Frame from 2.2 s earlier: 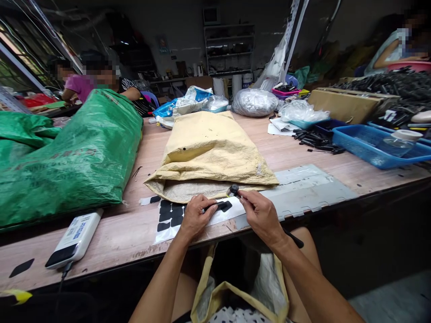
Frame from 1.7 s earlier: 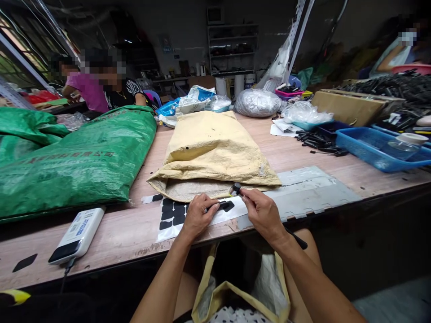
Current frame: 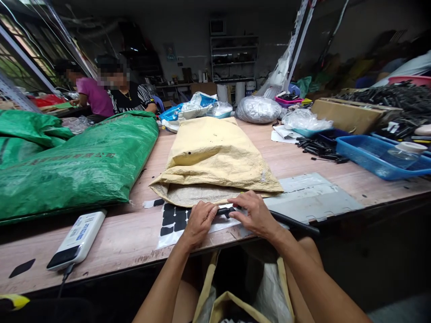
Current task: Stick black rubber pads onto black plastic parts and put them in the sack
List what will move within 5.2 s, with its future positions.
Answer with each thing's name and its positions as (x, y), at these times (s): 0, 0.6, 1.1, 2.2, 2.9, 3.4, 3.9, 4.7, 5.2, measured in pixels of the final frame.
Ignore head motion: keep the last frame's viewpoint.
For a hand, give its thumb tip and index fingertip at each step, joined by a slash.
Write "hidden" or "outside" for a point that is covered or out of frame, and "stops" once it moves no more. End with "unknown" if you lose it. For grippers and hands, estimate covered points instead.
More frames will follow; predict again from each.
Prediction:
small mallet with black handle: (277, 216) (277, 216) (277, 216) (280, 218) (280, 219) (280, 216) (280, 217) (280, 217) (261, 228)
left hand: (218, 208)/(220, 215) (218, 208)/(218, 218) (219, 210)/(217, 221) (252, 291)/(250, 288) (213, 194)/(213, 194) (213, 173)/(208, 172) (217, 179)/(214, 175) (222, 219)/(221, 213) (220, 218)/(221, 216)
right hand: (232, 214)/(229, 204) (226, 219)/(225, 212) (224, 216)/(225, 217) (252, 205)/(253, 206) (252, 206)/(253, 206) (252, 205)/(253, 206) (252, 205)/(253, 206) (255, 203)/(252, 202) (236, 215)/(226, 205)

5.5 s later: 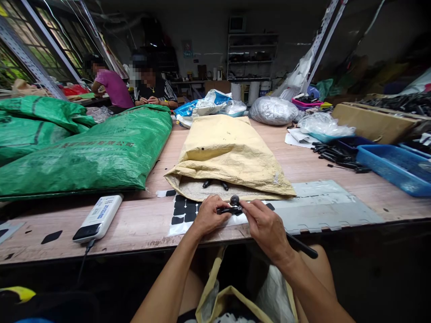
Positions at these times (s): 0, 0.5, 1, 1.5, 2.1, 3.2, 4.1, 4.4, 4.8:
small mallet with black handle: (275, 228) (282, 225) (294, 219) (294, 220) (295, 220) (295, 219) (295, 219) (294, 219) (291, 225)
black plastic part: (207, 183) (207, 183) (207, 183) (207, 183) (207, 183) (207, 183) (233, 207) stops
left hand: (229, 213)/(231, 211) (226, 214)/(230, 209) (226, 212)/(229, 208) (227, 215)/(230, 208) (228, 212)/(230, 208) (249, 265)/(250, 265) (231, 211)/(231, 207) stops
right hand: (248, 210)/(237, 201) (255, 206)/(248, 197) (266, 203)/(261, 197) (266, 203)/(262, 198) (266, 203)/(262, 198) (266, 204)/(262, 198) (265, 203)/(262, 198) (266, 203)/(262, 198) (264, 203)/(258, 194)

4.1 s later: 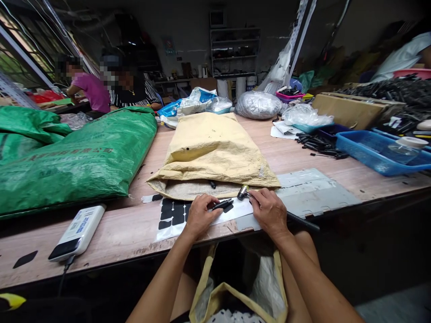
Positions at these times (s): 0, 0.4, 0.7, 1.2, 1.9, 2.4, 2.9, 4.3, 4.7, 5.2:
small mallet with black handle: (279, 210) (279, 210) (273, 216) (255, 223) (274, 218) (284, 213) stops
left hand: (220, 209)/(220, 204) (222, 212)/(221, 206) (221, 212)/(221, 206) (222, 211)/(219, 208) (221, 209)/(220, 206) (223, 207)/(222, 208) (215, 199)/(216, 211) (220, 208)/(223, 202) stops
right hand: (253, 197)/(249, 192) (253, 197)/(250, 192) (250, 197)/(244, 189) (233, 207)/(224, 199) (247, 198)/(242, 191) (232, 209)/(227, 197) (223, 210)/(225, 207) (225, 210)/(228, 210) stops

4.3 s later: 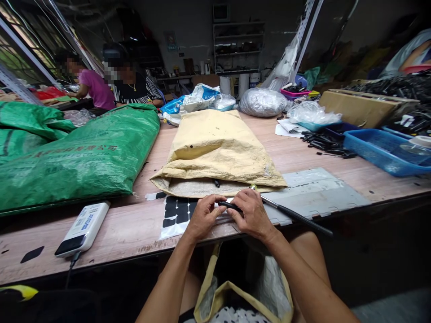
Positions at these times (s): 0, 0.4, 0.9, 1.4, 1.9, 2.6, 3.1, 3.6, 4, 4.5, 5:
small mallet with black handle: (291, 213) (291, 213) (291, 213) (291, 213) (291, 214) (291, 213) (291, 213) (290, 214) (267, 226) (272, 226) (282, 213)
black plastic part: (217, 183) (217, 183) (217, 183) (217, 183) (217, 183) (218, 184) (225, 196) (224, 206) stops
left hand: (224, 207)/(227, 201) (223, 208)/(226, 202) (223, 208)/(225, 205) (223, 209)/(224, 206) (248, 278)/(246, 276) (214, 189)/(221, 186) (229, 201)/(228, 196) (226, 211)/(225, 206) (226, 210)/(224, 207) (225, 211)/(225, 206) (224, 205)/(226, 206)
right hand: (230, 209)/(232, 209) (229, 211)/(232, 208) (228, 210)/(231, 210) (230, 212)/(231, 208) (252, 197)/(245, 195) (247, 197)/(243, 197) (250, 196)/(247, 195) (265, 198)/(263, 197) (241, 208)/(232, 197) (246, 206)/(235, 195) (257, 199)/(250, 194)

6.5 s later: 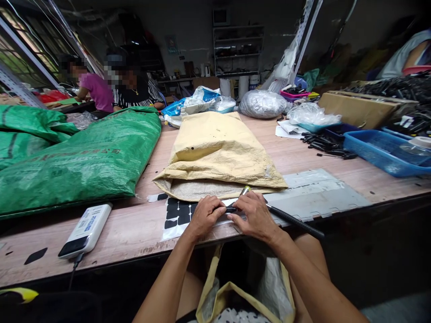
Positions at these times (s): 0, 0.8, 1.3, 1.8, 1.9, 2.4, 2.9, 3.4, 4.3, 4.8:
small mallet with black handle: (282, 214) (282, 214) (282, 214) (282, 214) (283, 214) (283, 215) (282, 214) (268, 223) (275, 219) (281, 212)
left hand: (226, 208)/(225, 213) (226, 211)/(226, 208) (216, 217)/(223, 207) (214, 195)/(216, 194) (209, 187)/(211, 186) (208, 172)/(203, 171) (225, 207)/(224, 204) (225, 210)/(225, 206) (223, 211)/(223, 205) (220, 211)/(221, 204)
right hand: (231, 215)/(236, 213) (231, 209)/(234, 214) (249, 253)/(259, 257) (256, 212)/(257, 214) (258, 202)/(258, 200) (256, 200)/(258, 197) (257, 200)/(256, 199) (242, 205)/(234, 197) (250, 200)/(245, 194) (256, 199)/(252, 195)

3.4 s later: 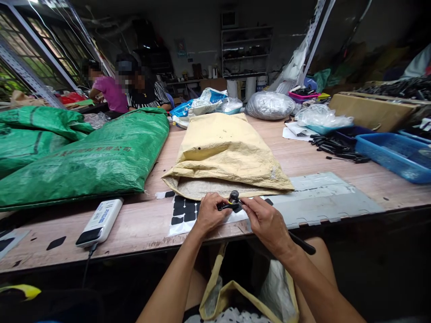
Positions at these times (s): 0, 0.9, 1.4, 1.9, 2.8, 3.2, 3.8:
small mallet with black handle: (273, 223) (280, 220) (287, 214) stops
left hand: (230, 210)/(230, 206) (227, 210)/(228, 205) (224, 210)/(226, 203) (225, 209)/(226, 204) (247, 274)/(246, 273) (247, 217)/(249, 222) (244, 176)/(240, 173)
right hand: (247, 205)/(239, 197) (255, 201)/(250, 194) (261, 200)/(258, 196) (261, 199)/(258, 195) (260, 199)/(258, 195) (261, 200)/(258, 196) (260, 202)/(258, 199)

